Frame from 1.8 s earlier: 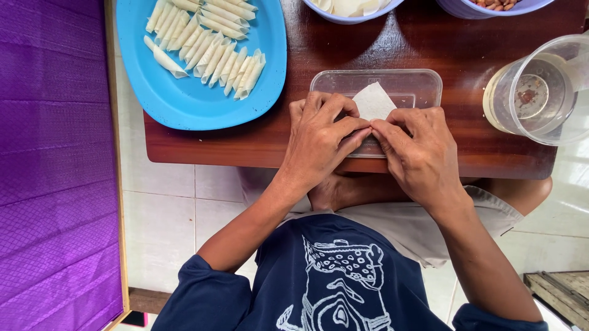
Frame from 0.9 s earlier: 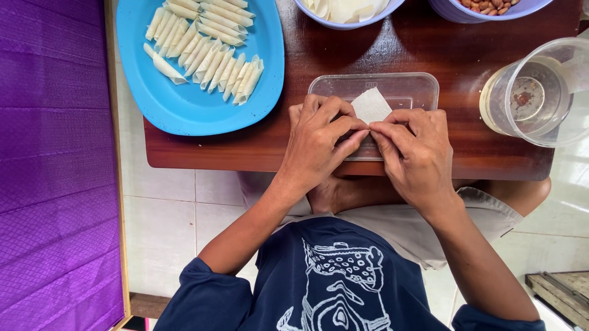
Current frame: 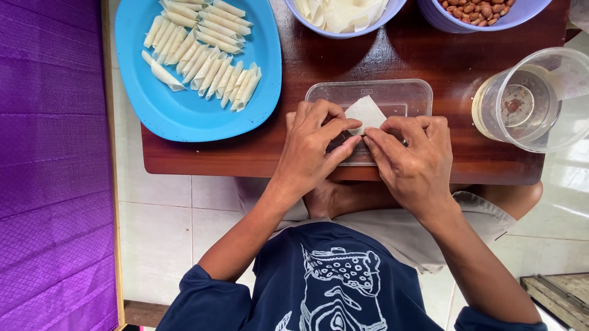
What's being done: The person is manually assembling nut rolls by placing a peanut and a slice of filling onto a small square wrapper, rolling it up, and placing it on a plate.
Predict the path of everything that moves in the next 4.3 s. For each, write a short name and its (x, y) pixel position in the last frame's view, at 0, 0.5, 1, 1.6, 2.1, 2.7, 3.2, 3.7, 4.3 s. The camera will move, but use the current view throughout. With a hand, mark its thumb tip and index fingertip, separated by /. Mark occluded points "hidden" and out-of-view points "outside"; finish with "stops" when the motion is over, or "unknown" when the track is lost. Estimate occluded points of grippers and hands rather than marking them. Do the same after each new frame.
left hand: (359, 138)/(359, 127) (358, 133)/(355, 132) (358, 131)/(355, 130) (359, 129)/(356, 128) (359, 126)/(356, 125) (358, 130)/(355, 128) (359, 127)/(355, 123) (359, 125)/(356, 118) (349, 126)/(348, 109)
right hand: (367, 134)/(369, 132) (363, 129)/(366, 128) (363, 127)/(367, 125) (363, 127)/(367, 126) (362, 127)/(368, 126) (364, 127)/(366, 122) (366, 126)/(367, 124) (365, 121)/(367, 119) (369, 110)/(365, 107)

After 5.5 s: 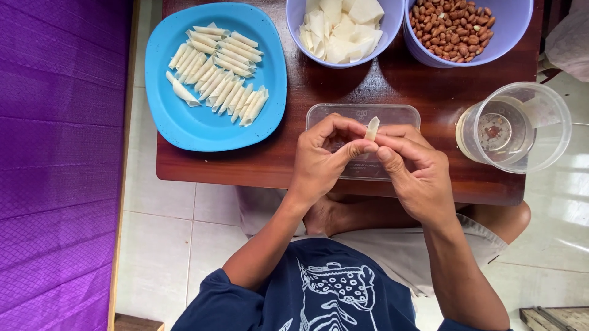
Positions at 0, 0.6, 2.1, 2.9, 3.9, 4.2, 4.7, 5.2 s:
white pastry wrapper roll: (372, 131) (381, 145) (411, 128) (367, 148) (404, 131) (400, 129) (410, 137) (417, 135)
left hand: (376, 147)/(368, 134) (391, 164)/(395, 146) (421, 148)/(427, 119) (359, 101)/(377, 94) (387, 140)/(390, 128) (386, 141)/(388, 130) (385, 144)/(394, 131) (389, 144)/(391, 126)
right hand: (375, 149)/(366, 139) (373, 158)/(369, 154) (406, 145)/(392, 138) (368, 157)/(366, 149) (392, 145)/(394, 138) (386, 143)/(386, 138) (397, 144)/(393, 140) (411, 141)/(407, 139)

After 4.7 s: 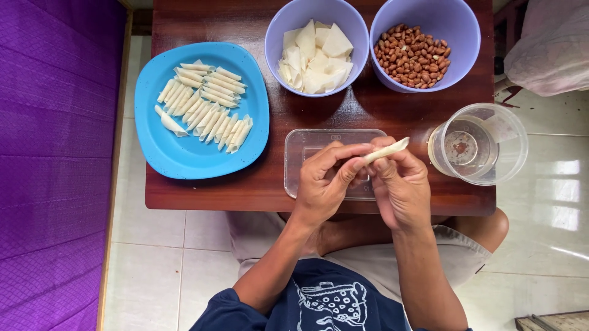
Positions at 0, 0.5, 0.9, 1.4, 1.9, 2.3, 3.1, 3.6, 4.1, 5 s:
white pastry wrapper roll: (387, 151) (394, 149) (391, 147) (378, 153) (362, 147) (264, 144) (175, 129) (176, 125) (194, 121) (167, 131)
white pastry wrapper roll: (170, 122) (170, 122) (170, 122) (170, 122) (170, 122) (170, 122) (170, 122) (170, 122) (194, 139) (152, 165)
left hand: (365, 159)/(372, 146) (368, 158)/(368, 143) (376, 162)/(376, 145) (379, 162)/(378, 146) (345, 164)/(345, 155) (195, 171)/(187, 163) (178, 129)/(165, 135) (180, 136)/(175, 138) (185, 128)/(186, 124) (155, 163)/(152, 163)
right hand: (376, 159)/(373, 155) (389, 155)/(385, 153) (377, 157)/(376, 153) (370, 159)/(369, 153) (360, 157)/(361, 151) (273, 159)/(274, 152) (191, 133)/(190, 130) (193, 130)/(193, 127) (212, 126)/(214, 124) (184, 133)/(184, 131)

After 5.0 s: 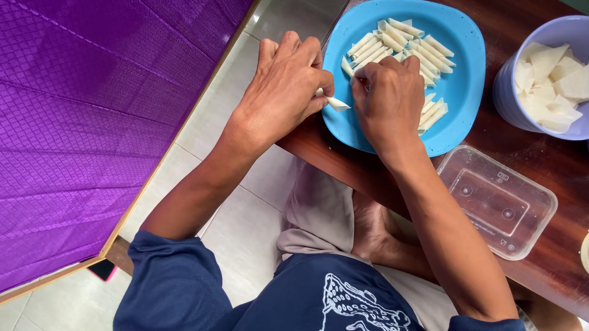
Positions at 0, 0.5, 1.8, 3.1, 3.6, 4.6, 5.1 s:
white pastry wrapper roll: (350, 71) (355, 76) (398, 80) stops
white pastry wrapper roll: (332, 100) (335, 102) (545, 203) (536, 208) (527, 204) stops
left hand: (323, 98)/(322, 96) (326, 99)/(324, 96) (530, 213)/(539, 187) (521, 192)/(538, 177) (489, 215)/(494, 210) (490, 220)/(484, 214) (491, 219)/(487, 214)
right hand: (359, 82)/(360, 80) (358, 81)/(365, 68) (533, 197)/(550, 180) (526, 219)/(536, 210) (517, 220)/(521, 213) (505, 219)/(502, 216) (501, 218)/(501, 217)

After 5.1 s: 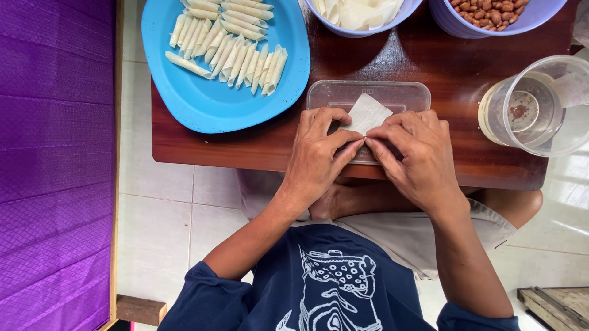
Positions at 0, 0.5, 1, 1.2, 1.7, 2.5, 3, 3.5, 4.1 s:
left hand: (362, 143)/(358, 140) (360, 142)/(359, 132) (358, 139)/(355, 135) (358, 138)/(355, 136) (359, 135)/(358, 135) (360, 132)/(358, 132) (361, 131)/(359, 130) (362, 128)/(357, 129) (362, 124)/(358, 126)
right hand: (370, 138)/(370, 136) (367, 139)/(368, 136) (364, 132)/(364, 132) (363, 133)/(365, 133) (365, 132)/(369, 132) (368, 133)/(367, 133) (369, 130)/(370, 130) (369, 130)/(372, 130) (368, 123)/(370, 123)

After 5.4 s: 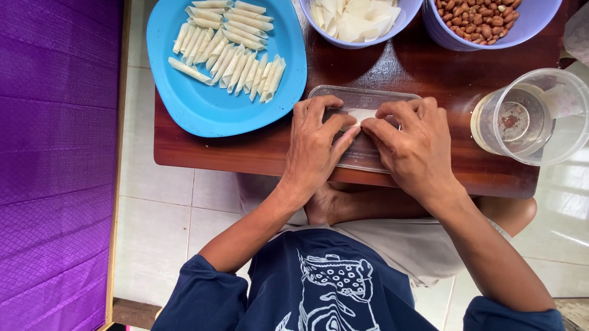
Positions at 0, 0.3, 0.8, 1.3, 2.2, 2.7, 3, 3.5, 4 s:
white pastry wrapper roll: (360, 117) (357, 118) (354, 118) (354, 121) (354, 110) (369, 117) (367, 123) (343, 120) (293, 132)
left hand: (358, 129)/(353, 125) (359, 130)/(352, 123) (353, 128)/(348, 125) (352, 128)/(347, 119) (341, 125)/(334, 101) (372, 121)/(365, 107) (369, 127)/(365, 111) (351, 130)/(345, 123) (296, 136)/(294, 127)
right hand: (367, 122)/(369, 125) (365, 117)/(365, 119) (363, 120)/(364, 121) (363, 121)/(363, 121) (366, 112)/(363, 112) (371, 121)/(364, 125) (367, 124)/(360, 135) (347, 143)/(342, 132) (300, 143)/(295, 142)

